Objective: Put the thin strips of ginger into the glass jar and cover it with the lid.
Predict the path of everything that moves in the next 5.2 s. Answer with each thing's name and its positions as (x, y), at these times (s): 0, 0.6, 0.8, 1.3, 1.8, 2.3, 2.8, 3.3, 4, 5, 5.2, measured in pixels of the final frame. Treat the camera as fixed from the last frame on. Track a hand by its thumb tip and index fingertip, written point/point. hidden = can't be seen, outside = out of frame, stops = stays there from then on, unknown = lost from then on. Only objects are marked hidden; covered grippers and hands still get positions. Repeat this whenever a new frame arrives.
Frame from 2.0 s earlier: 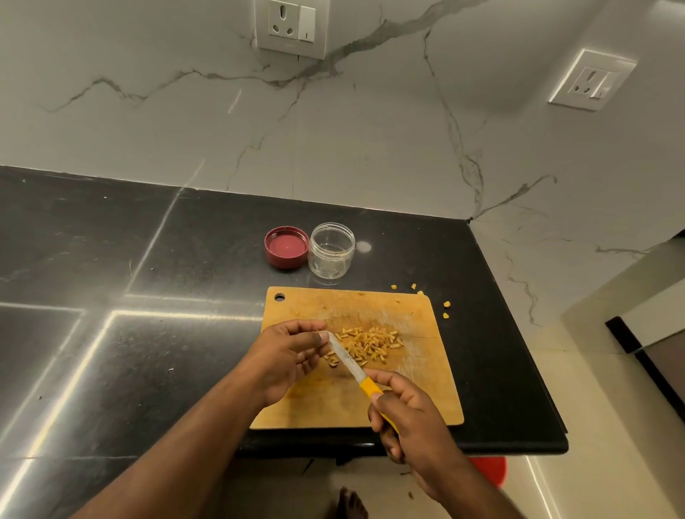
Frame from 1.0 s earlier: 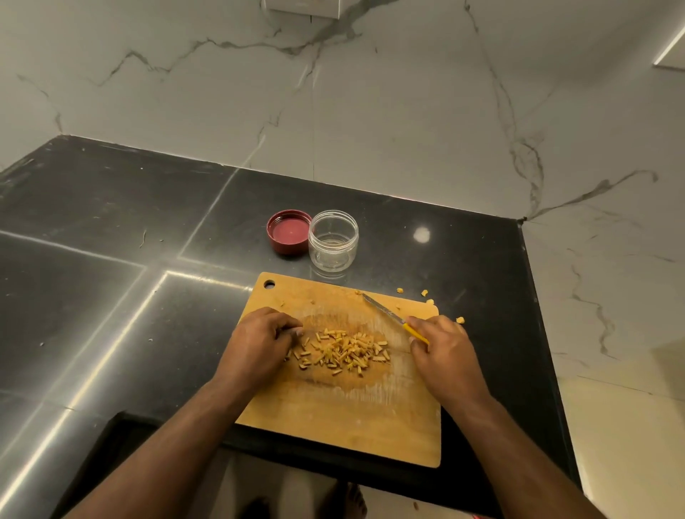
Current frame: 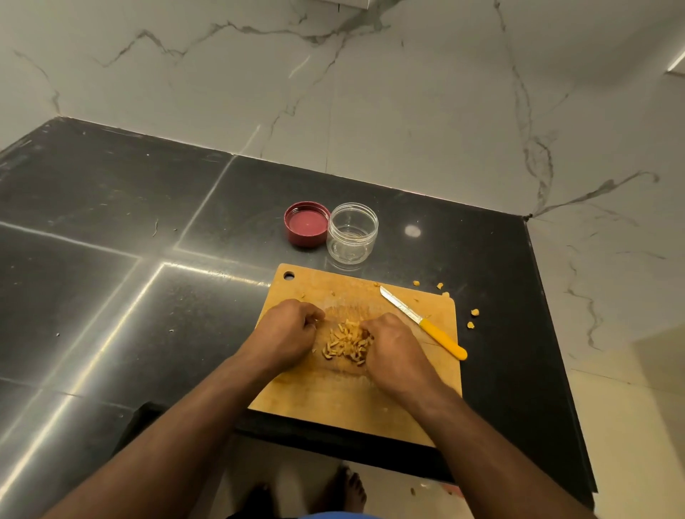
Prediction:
clear glass jar: (352, 234) (352, 234) (352, 234) (352, 234) (352, 234) (352, 223) (277, 282) (282, 313) (289, 316) (280, 319) (282, 319)
thin ginger strips: (347, 341) (338, 345) (351, 350) (336, 343) (343, 346) (345, 346) (328, 347) (334, 349) (338, 336) (278, 323) (278, 322)
left hand: (307, 315)/(320, 306) (315, 337)/(323, 315) (325, 340)/(336, 318) (328, 268)/(316, 244) (379, 257)/(338, 188) (369, 244)/(325, 180) (297, 320)/(261, 258) (288, 353)/(270, 280) (297, 360)/(278, 278) (293, 360)/(263, 284) (294, 361)/(262, 286)
right hand: (376, 333)/(361, 314) (347, 338)/(352, 310) (357, 372)/(370, 327) (339, 319)/(341, 299) (350, 342)/(356, 313) (354, 344)/(360, 313) (322, 348)/(323, 323) (330, 354)/(330, 317) (340, 316)/(336, 301) (368, 320)/(355, 310) (348, 340)/(342, 327)

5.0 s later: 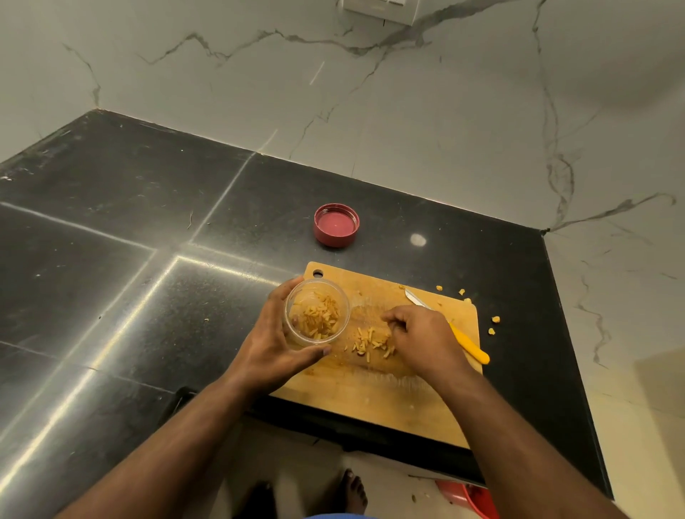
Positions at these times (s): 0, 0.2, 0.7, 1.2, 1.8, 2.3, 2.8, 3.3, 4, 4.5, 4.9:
maroon jar lid: (336, 225) (336, 225) (336, 225) (336, 225) (336, 225) (336, 225) (336, 225) (336, 225) (336, 225) (325, 222) (359, 220)
right hand: (397, 319)/(384, 310) (376, 338)/(369, 325) (353, 350)/(347, 345) (355, 356)/(348, 347) (370, 357)/(360, 342) (373, 358)/(360, 348) (401, 333)/(393, 323) (333, 303)/(317, 291) (345, 258)/(339, 244) (341, 226)/(338, 227) (358, 227)/(370, 211)

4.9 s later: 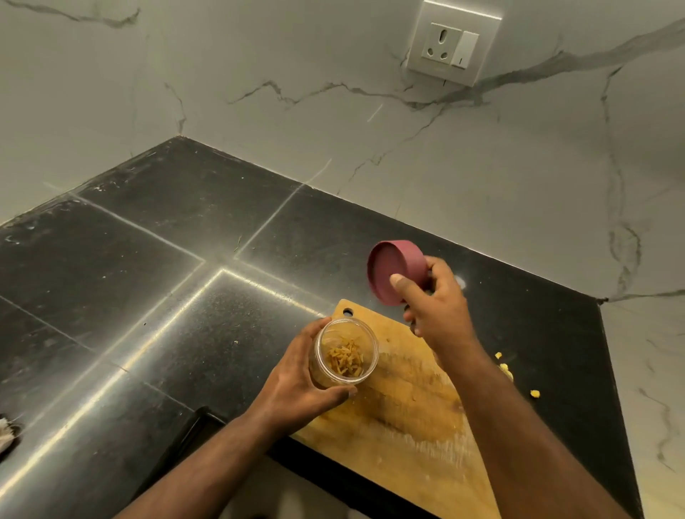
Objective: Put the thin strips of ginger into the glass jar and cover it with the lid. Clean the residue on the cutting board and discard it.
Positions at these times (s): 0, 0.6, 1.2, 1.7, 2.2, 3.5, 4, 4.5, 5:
clear glass jar: (345, 352) (321, 360) (339, 338) (345, 348) (343, 346) (330, 341) (355, 348) (385, 289) (387, 288)
maroon jar lid: (396, 271) (353, 345) (382, 333) (386, 347) (384, 348) (364, 332) (389, 330) (395, 262) (399, 267)
thin ginger strips: (346, 360) (339, 355) (332, 349) (331, 353) (333, 352) (326, 352) (350, 358) (387, 298) hidden
left hand: (356, 394)/(333, 318) (354, 390)/(331, 316) (330, 330)/(320, 297) (332, 302)/(352, 309) (339, 303)/(349, 307) (326, 296)/(340, 313) (343, 297)/(359, 319) (336, 357)/(336, 360) (348, 343)/(364, 345)
right hand: (394, 277)/(408, 262) (363, 331)/(374, 317) (361, 363)/(394, 295) (370, 382)/(395, 303) (373, 367)/(393, 304) (392, 328)/(395, 313) (380, 310)/(395, 285) (376, 272)/(408, 236) (374, 311)/(373, 283)

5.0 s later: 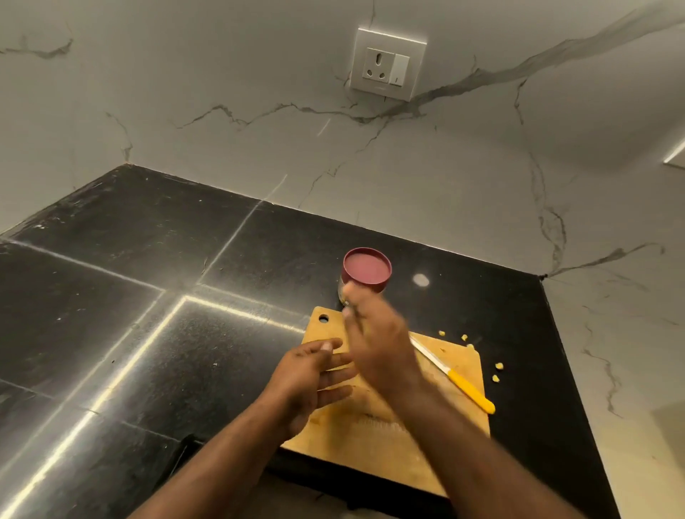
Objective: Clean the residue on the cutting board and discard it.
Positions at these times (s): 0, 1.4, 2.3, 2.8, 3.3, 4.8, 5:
yellow-handled knife: (451, 373) (492, 397) (549, 447) outside outside outside outside
wooden cutting board: (385, 396) (388, 398) (408, 456) outside outside outside outside
left hand: (328, 346)/(344, 345) (314, 350)/(292, 340) (307, 388)/(318, 404) (378, 517)/outside outside outside outside
right hand: (349, 311)/(345, 286) (497, 412)/(492, 402) (534, 444)/(529, 422) outside outside outside outside

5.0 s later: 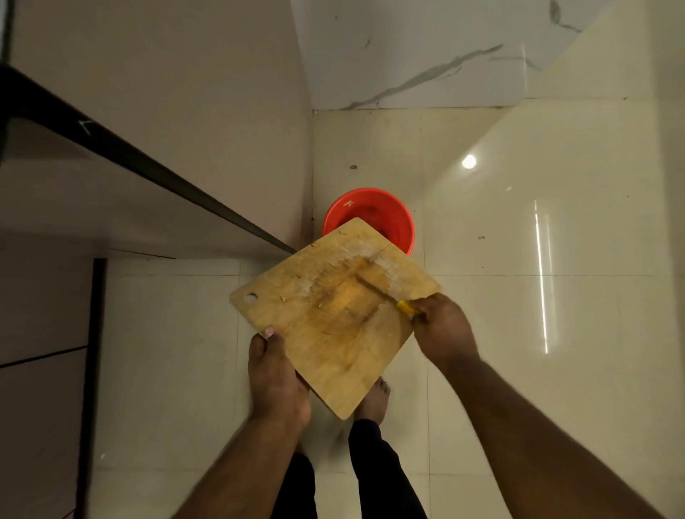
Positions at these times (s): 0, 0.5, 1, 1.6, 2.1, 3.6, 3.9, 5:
yellow-handled knife: (399, 304) (374, 299) (352, 290) (379, 271) (375, 256) (397, 290) (367, 306) (316, 407)
wooden cutting board: (340, 309) (334, 312) (329, 315) (314, 313) (311, 318) (310, 321) (302, 322) outside
left hand: (272, 325)/(285, 317) (267, 320)/(282, 318) (267, 318)/(282, 317) (249, 318)/(265, 315) (243, 322)/(259, 318) (237, 324)/(253, 320) (230, 326)/(245, 320) outside
right hand: (414, 315)/(405, 302) (388, 308)/(378, 297) (369, 302)/(355, 289) (393, 280)/(385, 273) (383, 267)/(377, 263) (409, 301)/(402, 296) (395, 309)/(385, 300) (326, 459)/(324, 424)

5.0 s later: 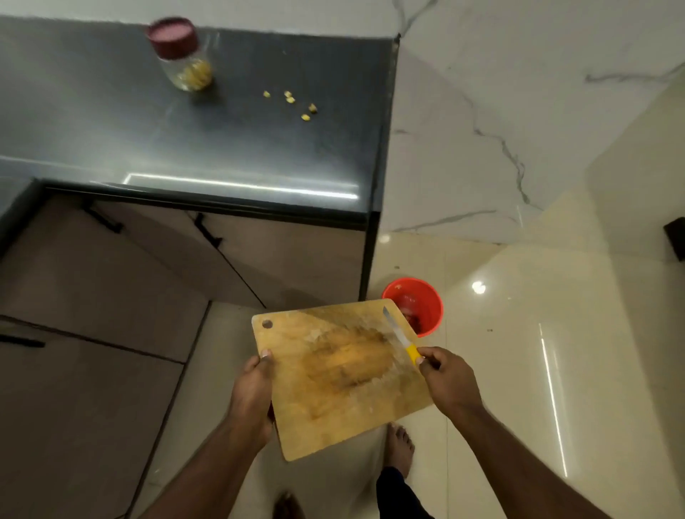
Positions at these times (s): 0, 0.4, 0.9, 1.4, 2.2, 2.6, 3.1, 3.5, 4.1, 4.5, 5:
yellow-handled knife: (410, 348) (285, 340) (214, 236) (210, 164) (188, 129) stops
wooden cutting board: (342, 371) (200, 379) (145, 259) (160, 174) (153, 143) stops
small ginger scraps: (294, 104) (294, 104) (294, 104) (294, 104) (294, 104) (294, 104) (294, 104) (289, 112) (281, 124) (276, 134) (274, 157)
left hand: (267, 351)/(279, 351) (52, 374)/(80, 371) outside/(23, 234) (53, 132)/(82, 152) (81, 102)/(72, 109) (183, 96)/(194, 89) (266, 103)/(275, 83) (249, 90)/(252, 83) (230, 107)/(241, 109) (242, 162)/(255, 161) (260, 229)/(282, 227)
right hand: (420, 359)/(416, 349) (288, 360)/(288, 343) (209, 256)/(210, 231) (204, 181)/(208, 158) (172, 136)/(183, 130) (246, 119)/(248, 111) (310, 97)/(306, 86) (274, 101)/(270, 99) (270, 115)/(258, 109) (261, 112)/(249, 112) (284, 124)/(272, 121)

